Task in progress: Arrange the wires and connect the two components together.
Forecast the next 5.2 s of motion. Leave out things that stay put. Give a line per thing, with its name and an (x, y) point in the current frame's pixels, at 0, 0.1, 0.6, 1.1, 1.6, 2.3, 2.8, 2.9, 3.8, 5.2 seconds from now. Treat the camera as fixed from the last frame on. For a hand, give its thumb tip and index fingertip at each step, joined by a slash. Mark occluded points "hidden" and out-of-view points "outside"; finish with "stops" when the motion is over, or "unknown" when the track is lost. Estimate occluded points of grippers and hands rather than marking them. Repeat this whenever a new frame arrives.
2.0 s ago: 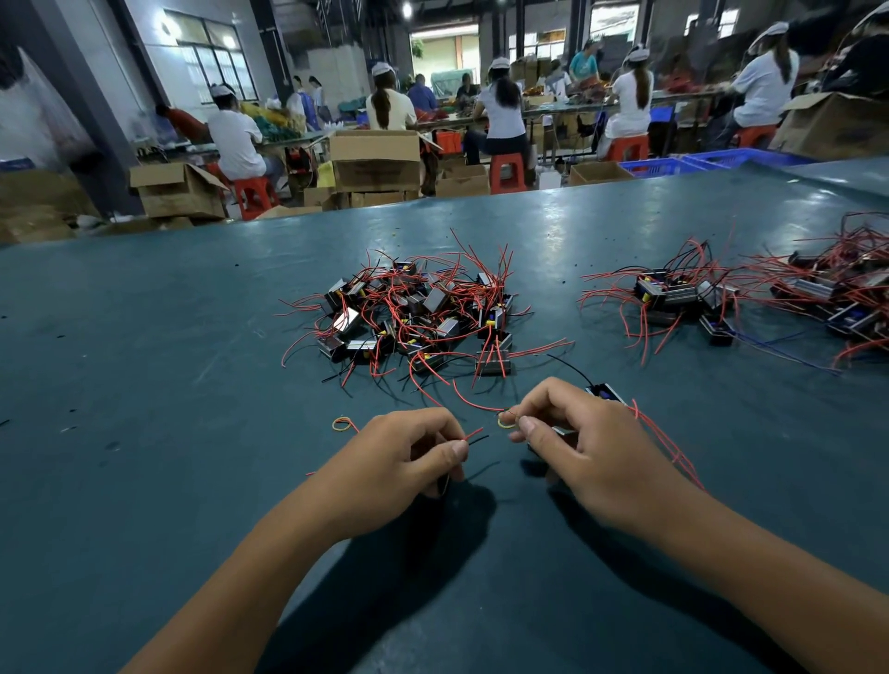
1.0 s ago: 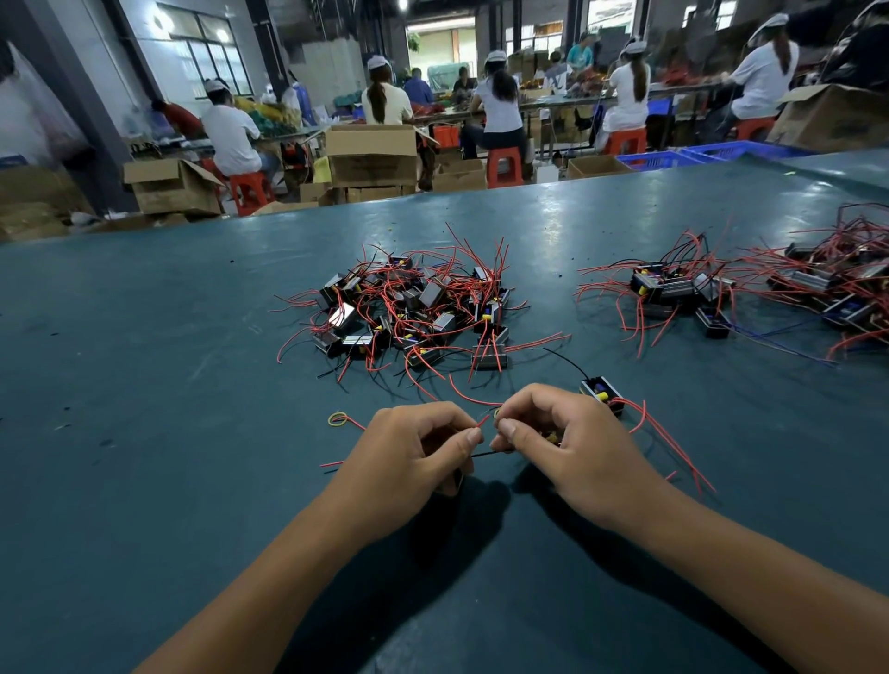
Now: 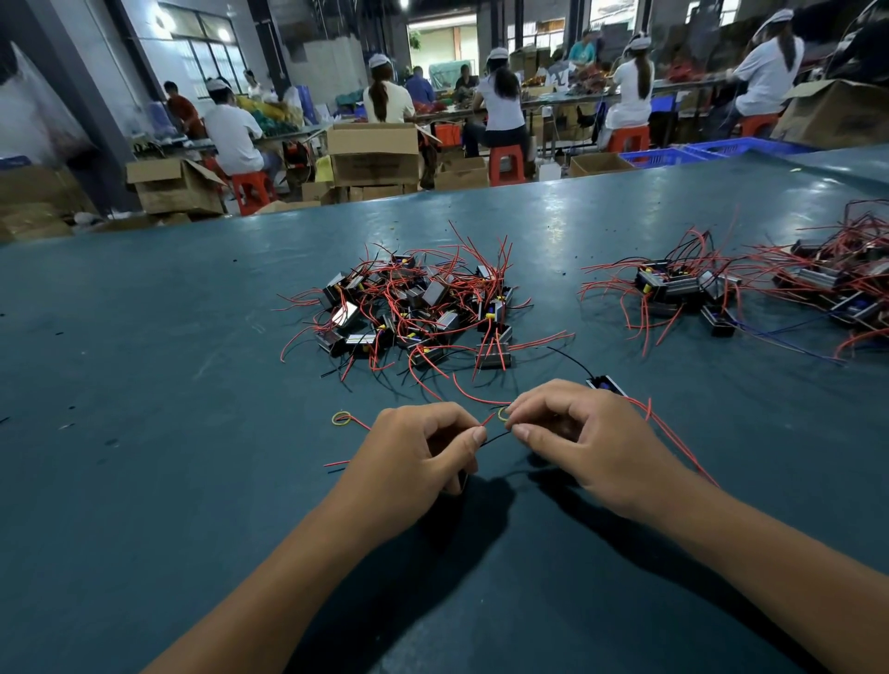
black module with red and black wires: (558, 432) (559, 432) (560, 429) (559, 430) (557, 431) (555, 444) (552, 453) (552, 453) (552, 454) (541, 465)
left hand: (478, 430)/(479, 450) (478, 430)/(479, 450) (481, 428)/(485, 450) (487, 426)/(489, 454) (497, 429)/(494, 456) (494, 421)/(490, 409) (491, 422)/(477, 441) (495, 425)/(479, 443) (500, 435)/(486, 450) (481, 449)/(471, 485)
right hand: (516, 430)/(510, 428) (512, 428)/(505, 427) (508, 418)/(496, 418) (505, 420)/(495, 415) (500, 423)/(498, 425) (503, 436)/(499, 438) (498, 445)/(493, 448) (498, 446)/(490, 448) (499, 449)/(489, 452) (493, 465)/(487, 463)

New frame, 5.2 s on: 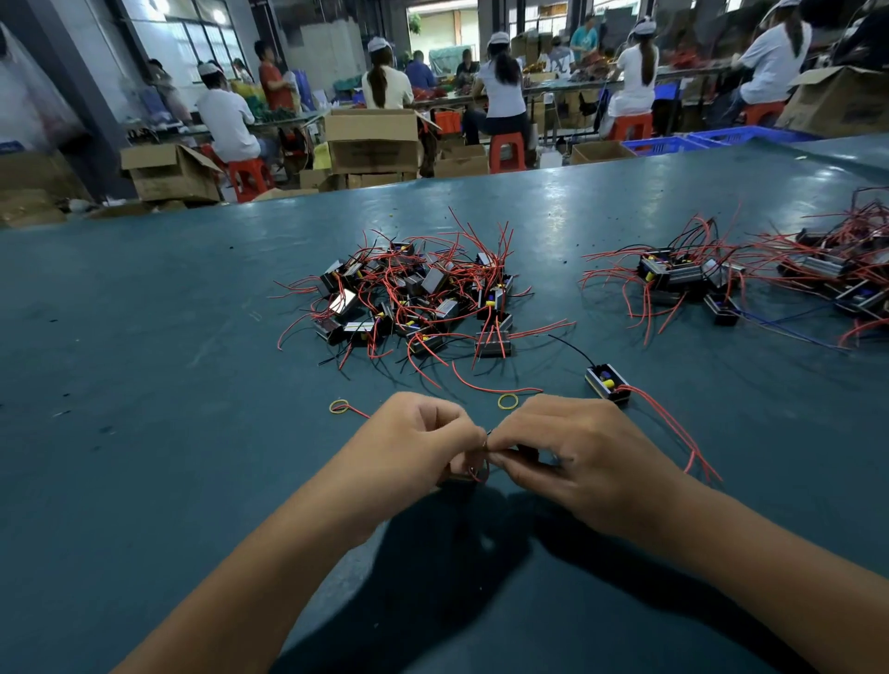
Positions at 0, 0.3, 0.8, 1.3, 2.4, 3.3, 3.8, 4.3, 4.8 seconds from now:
black module with red and black wires: (542, 453) (549, 448) (553, 443) stops
left hand: (481, 437)/(471, 473) (472, 449)/(485, 447) (478, 443)/(497, 430) (497, 446)/(493, 437) (489, 427)/(484, 468) (500, 438)/(487, 433) (498, 426)/(486, 450) (488, 415)/(478, 442) (495, 434)/(491, 423)
right hand: (493, 453)/(487, 452) (498, 446)/(495, 446) (503, 445)/(497, 441) (500, 453)/(498, 451) (498, 447)/(498, 450) (499, 442)/(499, 445) stops

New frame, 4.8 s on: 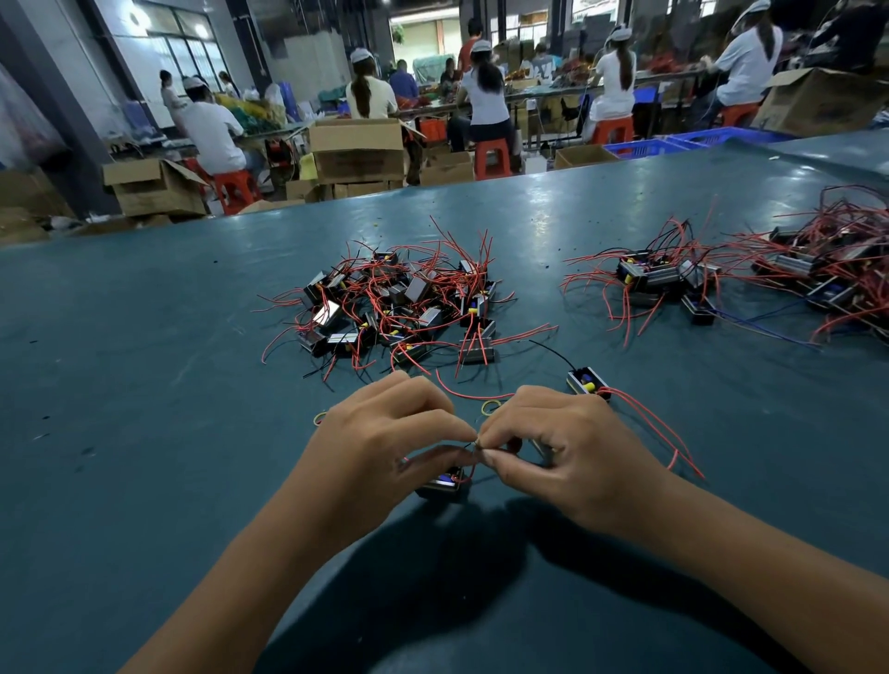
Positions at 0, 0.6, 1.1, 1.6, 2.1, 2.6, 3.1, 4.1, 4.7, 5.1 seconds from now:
black module with red and black wires: (538, 450) (537, 456) hidden hidden hidden (538, 443) (556, 474) (561, 483) hidden hidden
left hand: (475, 444)/(471, 432) (472, 443)/(469, 442) (470, 440)/(466, 453) (474, 446)/(470, 456) (481, 447)/(459, 468) (480, 456)/(473, 465) (462, 450)/(463, 434) (462, 423)/(459, 452) (478, 428)/(478, 430) (474, 427)/(470, 439)
right hand: (484, 448)/(484, 454) (481, 455)/(482, 459) (477, 454)/(475, 453) (478, 451)/(481, 454) (477, 454)/(477, 456) (483, 440)/(483, 443) (503, 411)/(510, 420) (498, 419)/(499, 426) (489, 428)/(498, 440) (493, 425)/(499, 438)

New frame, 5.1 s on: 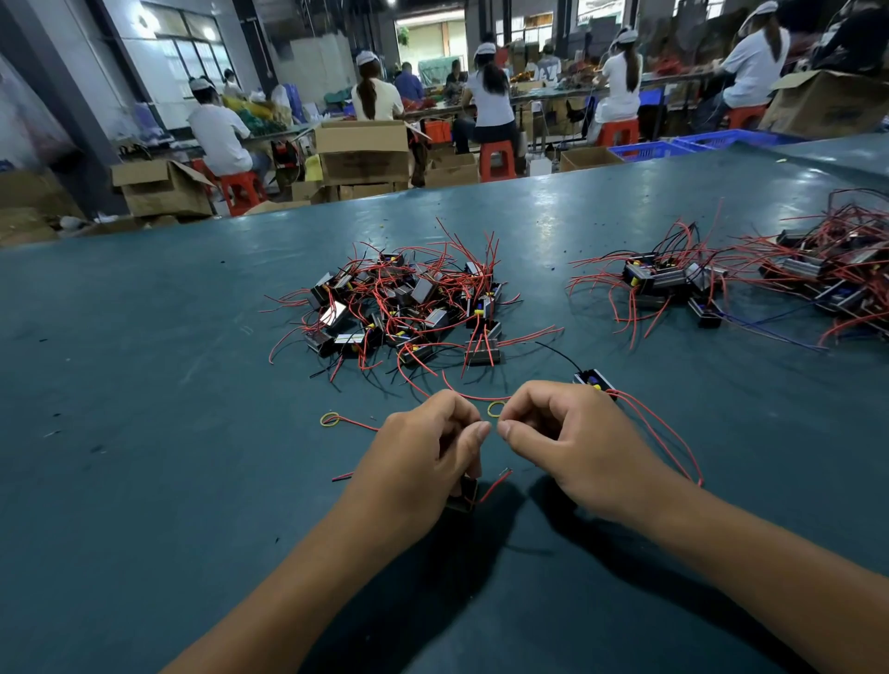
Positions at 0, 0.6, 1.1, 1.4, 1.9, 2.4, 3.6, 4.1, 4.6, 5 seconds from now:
black module with red and black wires: hidden hidden (557, 476) (559, 480) (555, 480) (553, 479) hidden (540, 454) (542, 453) (540, 463)
left hand: (482, 427)/(478, 439) (472, 420)/(469, 438) (476, 440)/(478, 437) (487, 440)/(482, 439) (487, 438)/(482, 436) (495, 436)/(483, 434) (487, 419)/(475, 434) (472, 428)/(465, 455) (486, 442)/(486, 435) (483, 441)/(477, 460)
right hand: (501, 425)/(507, 438) (502, 425)/(511, 435) (509, 416)/(512, 427) (502, 416)/(503, 426) (495, 422)/(494, 428) (494, 421)/(492, 429) (493, 436)/(488, 440) (492, 445)/(492, 447) (493, 447)/(491, 449) (486, 454)/(486, 454)

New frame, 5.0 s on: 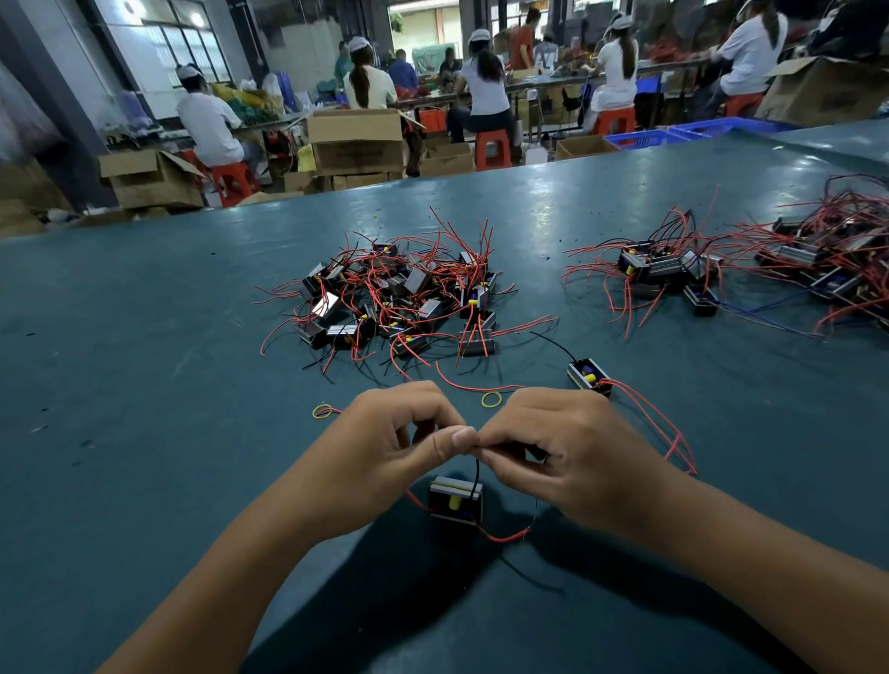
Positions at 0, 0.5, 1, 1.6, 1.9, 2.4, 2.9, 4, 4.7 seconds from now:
black module with red and black wires: (456, 500) (456, 505) (456, 497) (456, 499) (456, 498) (455, 506) (462, 485) (466, 475) (468, 479)
black module with red and black wires: (533, 453) (522, 465) (534, 444) (533, 451) (533, 454) (524, 463) (543, 426) (547, 433) (545, 443)
left hand: (476, 431)/(469, 450) (469, 433)/(455, 471) (473, 436)/(467, 422) (476, 432)/(471, 440) (480, 433)/(465, 460) (463, 446)/(457, 472) (473, 435)/(492, 425) (473, 413)/(473, 422) (481, 435)/(482, 420)
right hand: (479, 444)/(479, 444) (475, 439)/(488, 451) (486, 438)/(486, 439) (481, 443)/(481, 442) (481, 440)/(478, 439) (476, 448)/(482, 452) (492, 418)/(499, 429) (496, 422)/(500, 432) (491, 439)/(491, 442)

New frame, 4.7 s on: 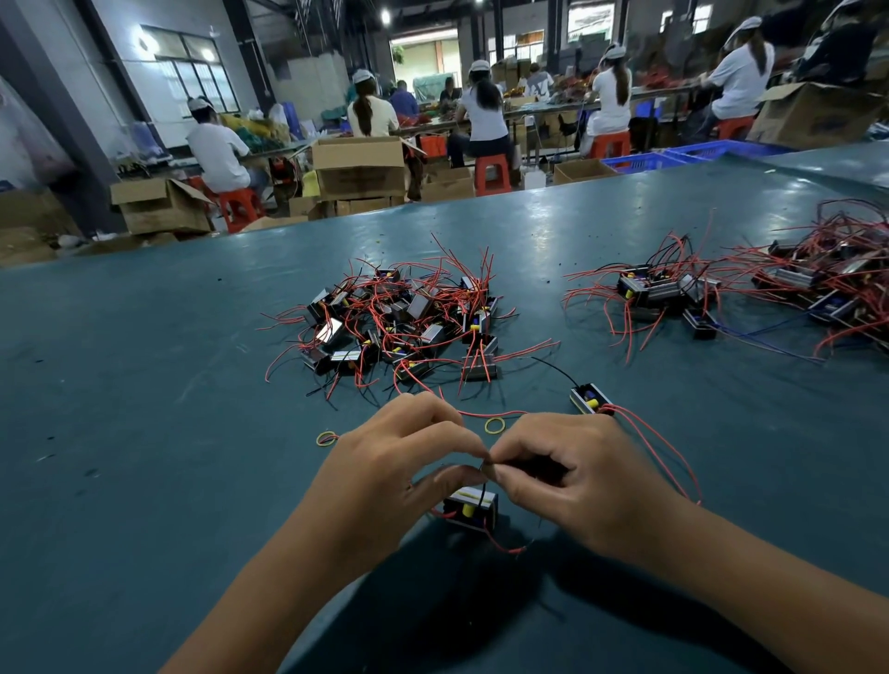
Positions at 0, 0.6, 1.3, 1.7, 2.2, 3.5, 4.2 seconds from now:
black module with red and black wires: (471, 509) (471, 508) (431, 483) (433, 480) (437, 494) (487, 443) (554, 363)
black module with red and black wires: (547, 471) (555, 498) (558, 479) (566, 476) (565, 467) (512, 439) (568, 352)
left hand: (483, 464)/(485, 448) (489, 467)/(477, 479) (492, 464)/(492, 464) (480, 483)/(480, 486) (446, 515)/(452, 464) (526, 487)/(491, 433) (477, 441)/(464, 409)
right hand: (494, 467)/(494, 471) (491, 455)/(500, 461) (518, 443)/(508, 444) (512, 453)/(515, 453) (526, 468)/(556, 438) (487, 453)/(485, 444) (526, 388)/(537, 353)

